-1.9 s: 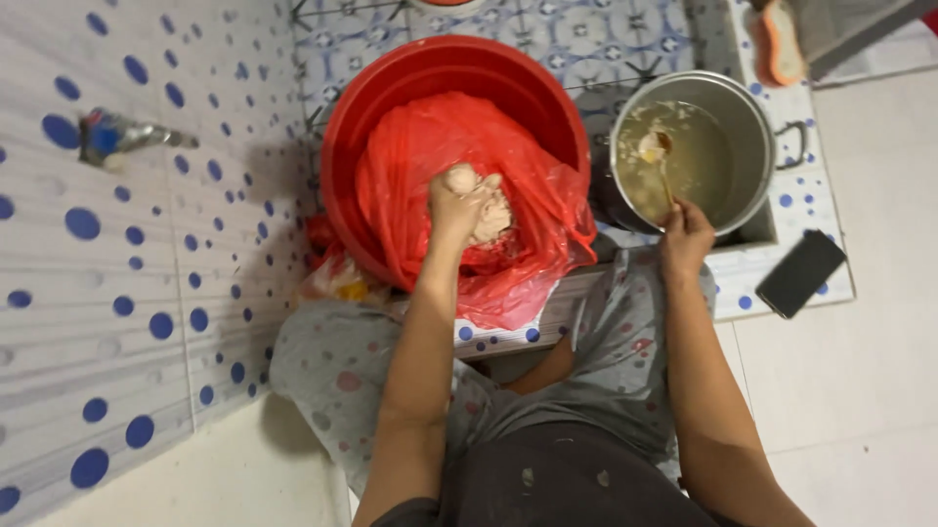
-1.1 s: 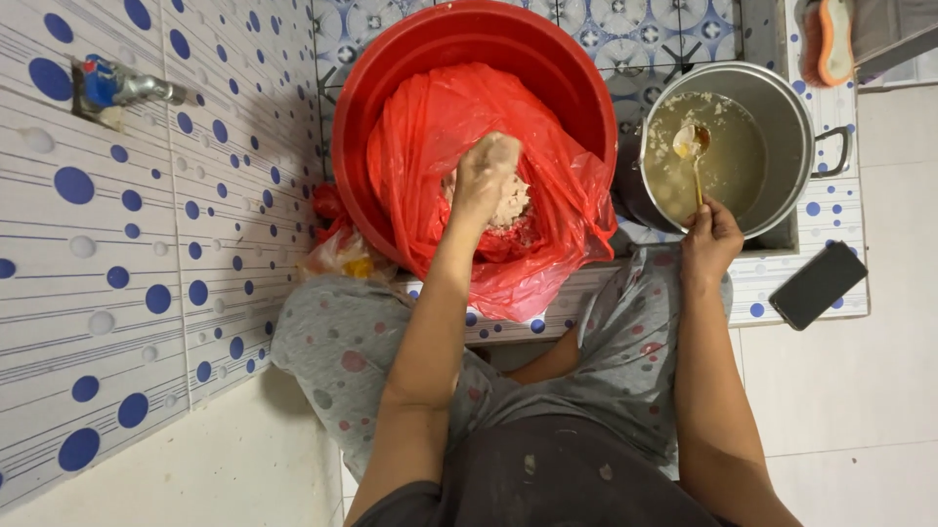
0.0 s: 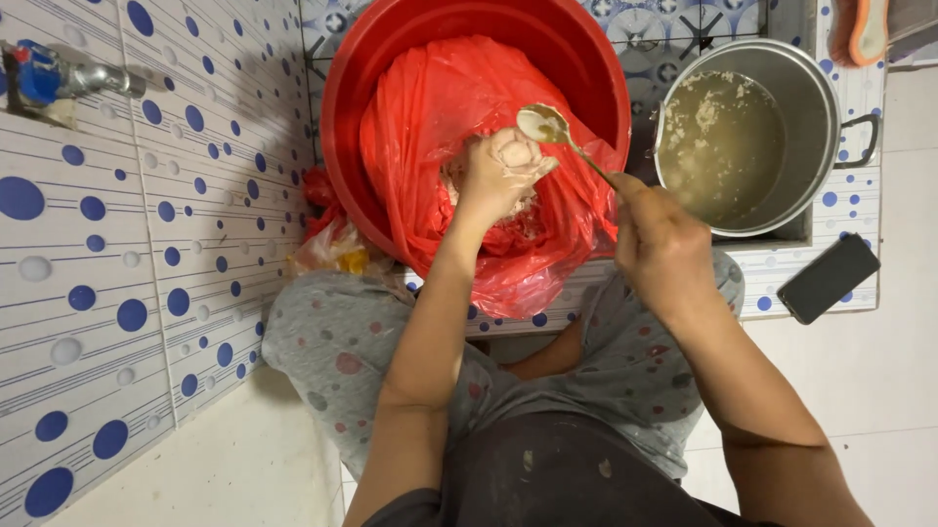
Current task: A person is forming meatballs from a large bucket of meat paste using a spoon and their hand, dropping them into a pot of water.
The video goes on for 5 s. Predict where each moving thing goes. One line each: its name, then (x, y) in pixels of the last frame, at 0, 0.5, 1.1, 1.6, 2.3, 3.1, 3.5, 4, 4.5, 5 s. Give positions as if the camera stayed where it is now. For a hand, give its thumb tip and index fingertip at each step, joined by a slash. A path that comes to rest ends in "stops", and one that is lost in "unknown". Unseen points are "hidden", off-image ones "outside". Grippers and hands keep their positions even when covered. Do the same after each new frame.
gold metal spoon: (572, 146) (554, 177) (725, 161) (730, 148) (718, 166) (717, 162) (714, 159) (717, 155) (720, 156) (719, 145)
pale raw meatball: (514, 152) (525, 165) (702, 155) hidden hidden hidden hidden hidden hidden hidden
left hand: (556, 168)/(533, 158) (525, 169)/(521, 168) (476, 179)/(474, 181) (512, 193)/(509, 167) (500, 146)/(486, 145) (528, 161)/(510, 161) (534, 161)/(525, 152) (514, 140)/(518, 144) (525, 153)/(508, 147) (523, 156)/(503, 157)
right hand: (631, 195)/(612, 178) (601, 209)/(588, 207) (744, 186)/(739, 181) (748, 192)/(743, 182) (727, 209)/(725, 197) (726, 206)/(725, 194) (723, 205)/(722, 192) (726, 204)/(725, 192) (725, 205)/(724, 192) (726, 196)/(722, 181)

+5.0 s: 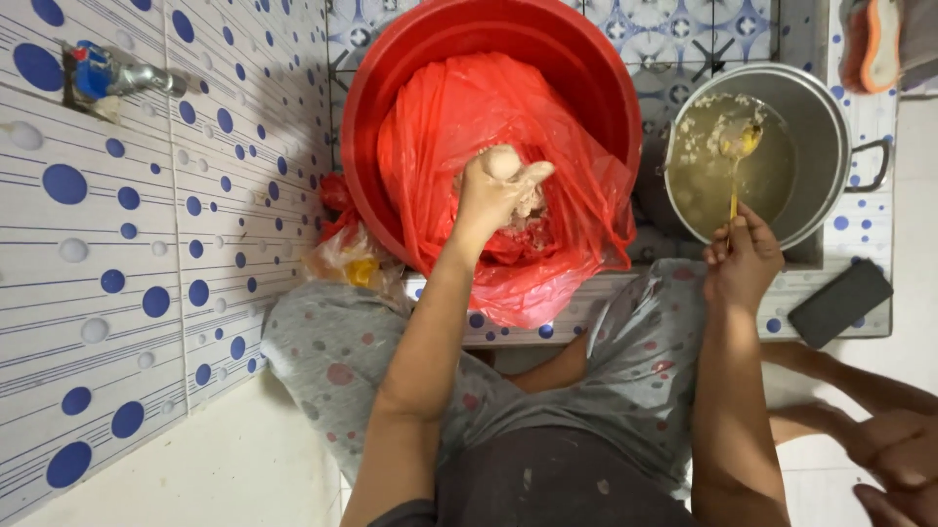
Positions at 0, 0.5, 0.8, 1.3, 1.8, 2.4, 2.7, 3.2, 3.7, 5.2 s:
gold metal spoon: (736, 165) (586, 149) (545, 158) (601, 177) (745, 172) (741, 181) (753, 179) (742, 179) (745, 178) (565, 187)
pale raw meatball: (501, 162) (514, 160) (507, 160) (577, 150) hidden hidden hidden hidden hidden hidden
left hand: (541, 167)/(521, 168) (553, 179)/(539, 158) (541, 172)/(527, 175) (504, 180)/(504, 176) (510, 193)/(500, 185) (526, 190)/(517, 189) (523, 154)/(525, 162) (548, 179)/(537, 171) (561, 192)/(545, 184) (553, 194)/(542, 188)
right hand: (742, 215)/(738, 201) (632, 199)/(620, 183) (592, 206)/(576, 184) (645, 214)/(640, 201) (759, 207)/(758, 194) (761, 221)/(755, 212) (756, 225)/(754, 211) (751, 223)/(749, 210) (753, 224)/(750, 211) (607, 233)/(592, 217)

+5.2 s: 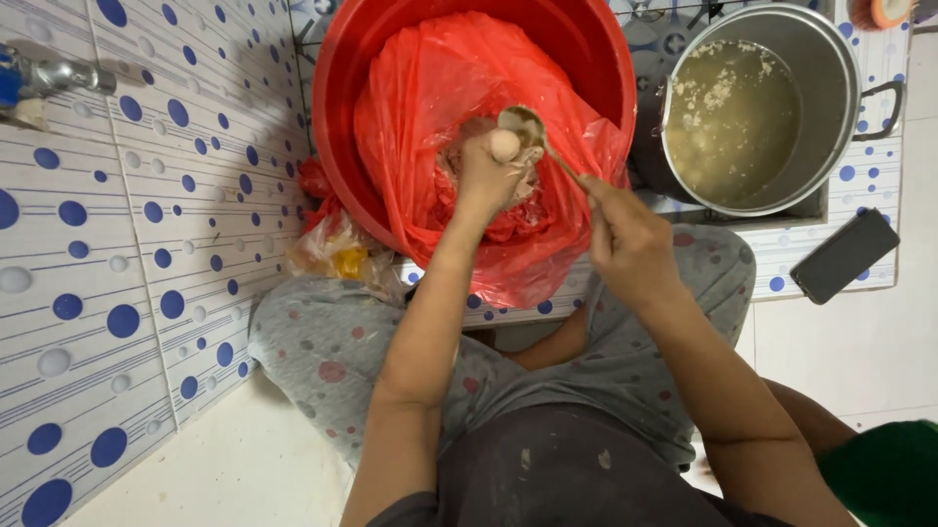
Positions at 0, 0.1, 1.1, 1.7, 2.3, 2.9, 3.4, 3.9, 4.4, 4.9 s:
gold metal spoon: (550, 152) (548, 158) (653, 130) (550, 194) (667, 167) (646, 164) (641, 163) (586, 147) (555, 175) (724, 149)
pale raw meatball: hidden hidden hidden hidden hidden (506, 138) (500, 148) (513, 147) (526, 156) (705, 132)
left hand: (539, 161)/(528, 155) (533, 159)/(529, 154) (531, 141)/(493, 153) (525, 136)/(516, 129) (504, 105)/(505, 121) (540, 146)/(519, 150) (534, 156)/(520, 147) (553, 160)/(536, 142) (529, 163)/(525, 159) (520, 158)/(513, 160)
right hand: (596, 199)/(580, 182) (592, 204)/(574, 188) (697, 191)/(692, 180) (602, 218)/(587, 211) (716, 224)/(706, 207) (692, 214)/(683, 202) (686, 211)/(675, 201) (642, 209)/(634, 186) (604, 216)/(589, 206) (748, 181)/(739, 174)

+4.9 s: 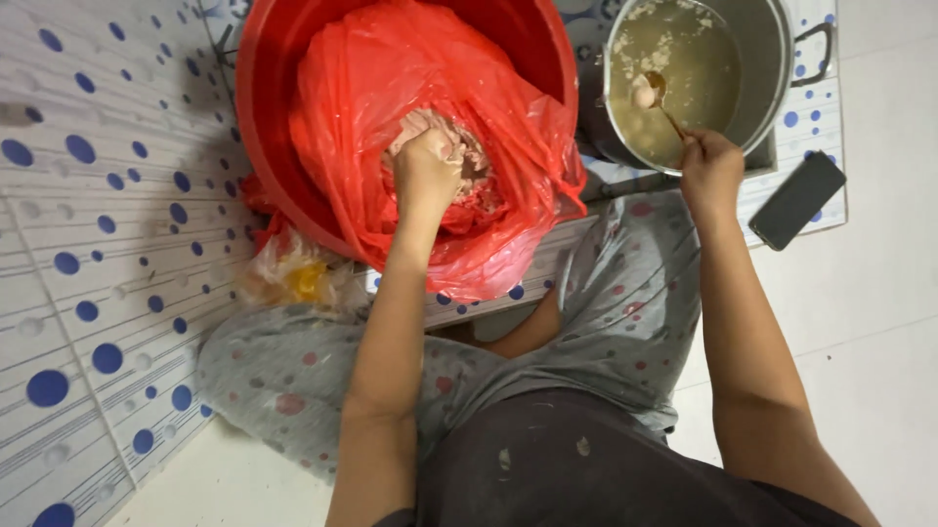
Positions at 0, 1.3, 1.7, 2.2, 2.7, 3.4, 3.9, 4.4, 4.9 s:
gold metal spoon: (664, 111) (525, 179) (588, 136) (575, 137) (575, 134) (501, 123) (474, 156) (640, 104) (632, 88)
pale raw meatball: hidden hidden hidden (412, 142) (431, 140) (438, 140) (446, 143) (618, 84) hidden
left hand: (459, 147)/(453, 151) (438, 123)/(422, 113) (429, 126)/(426, 126) (451, 135)/(436, 132) (472, 140)/(457, 128) (480, 150)/(463, 127) (457, 159)/(457, 153) (454, 158)/(449, 160) (459, 137)/(437, 157)
right hand: (690, 141)/(682, 136) (566, 212)/(553, 200) (602, 184)/(593, 173) (591, 181)/(585, 169) (592, 178)/(586, 168) (559, 168)/(540, 145) (522, 194)/(503, 182) (667, 146)/(660, 136) (667, 135)/(654, 125)

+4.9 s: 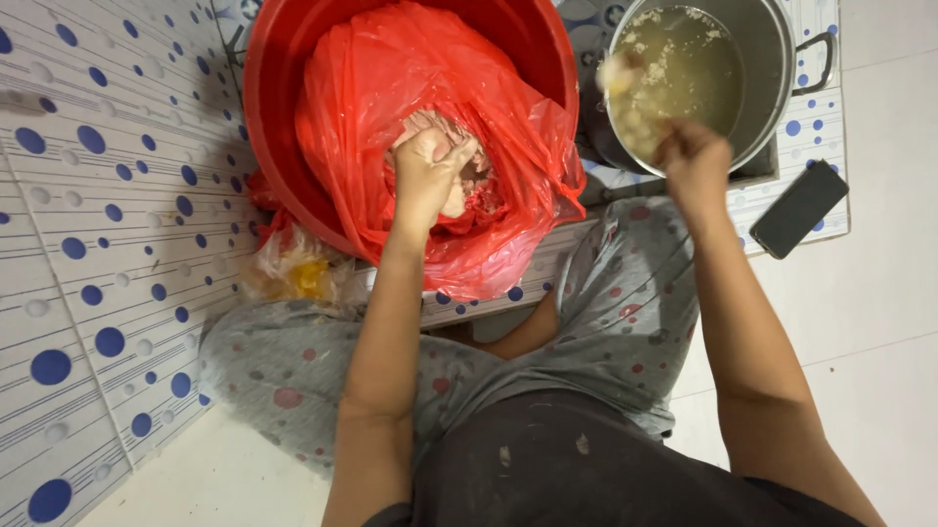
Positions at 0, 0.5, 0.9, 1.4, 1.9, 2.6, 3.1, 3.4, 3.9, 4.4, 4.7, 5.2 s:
gold metal spoon: (635, 97) (515, 194) (528, 186) (533, 181) (546, 170) (548, 154) (483, 144) (490, 174) (667, 95) (620, 85) (498, 200) (497, 188)
pale raw meatball: hidden hidden hidden hidden hidden hidden (443, 149) (463, 160) (646, 78) hidden hidden hidden
left hand: (463, 140)/(440, 158) (512, 163)/(495, 149) (452, 139)/(424, 135) (464, 130)/(449, 127) (465, 135)/(465, 139) (470, 135)/(470, 133) (473, 143)/(467, 155) (464, 160)/(466, 162) (462, 159)/(456, 162) (470, 136)/(456, 145) (482, 139)/(468, 124) (413, 118)/(420, 118)
right hand: (668, 143)/(656, 133) (556, 208)/(542, 208) (565, 211)/(557, 202) (569, 212)/(559, 203) (581, 199)/(572, 191) (584, 194)/(577, 182) (542, 187)/(522, 171) (538, 206)/(525, 199) (687, 129)/(682, 122) (659, 127)/(651, 122) (549, 213)/(537, 207) (549, 208)/(539, 203)

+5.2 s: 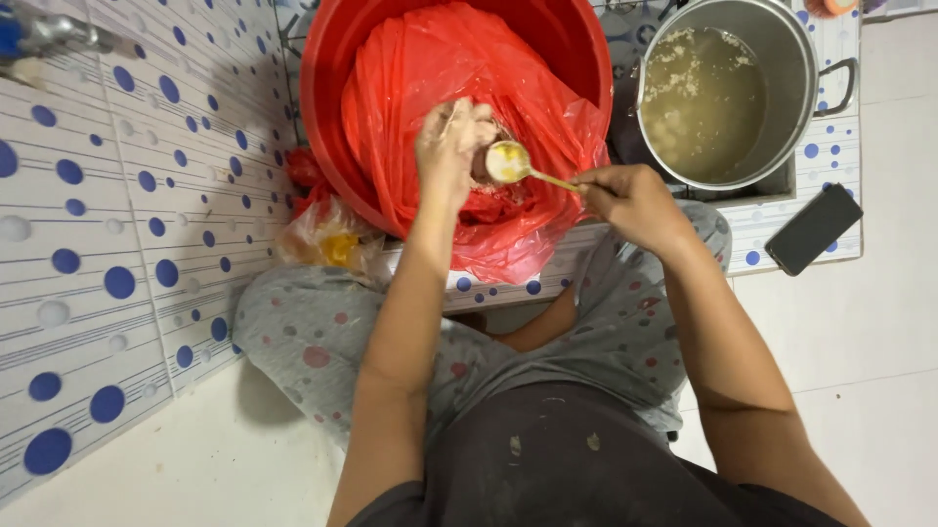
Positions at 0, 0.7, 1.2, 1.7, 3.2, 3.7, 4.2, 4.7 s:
gold metal spoon: (533, 173) (569, 179) (570, 179) (572, 179) (641, 133) (724, 124) (746, 103) (529, 225)
pale raw meatball: hidden hidden (474, 137) (469, 170) (620, 112) (704, 122) hidden hidden
left hand: (461, 101)/(466, 103) (470, 111)/(477, 133) (512, 138)/(496, 153) (508, 172)/(492, 182) (490, 185)/(483, 182) (490, 183)/(486, 186) (493, 170)/(481, 179) (512, 186)/(507, 156)
right hand: (582, 194)/(572, 190) (592, 208)/(585, 201) (595, 209)/(587, 200) (596, 208)/(589, 199) (674, 180)/(668, 194) (745, 154)/(742, 156) (756, 141)/(750, 137) (572, 238)/(563, 235)

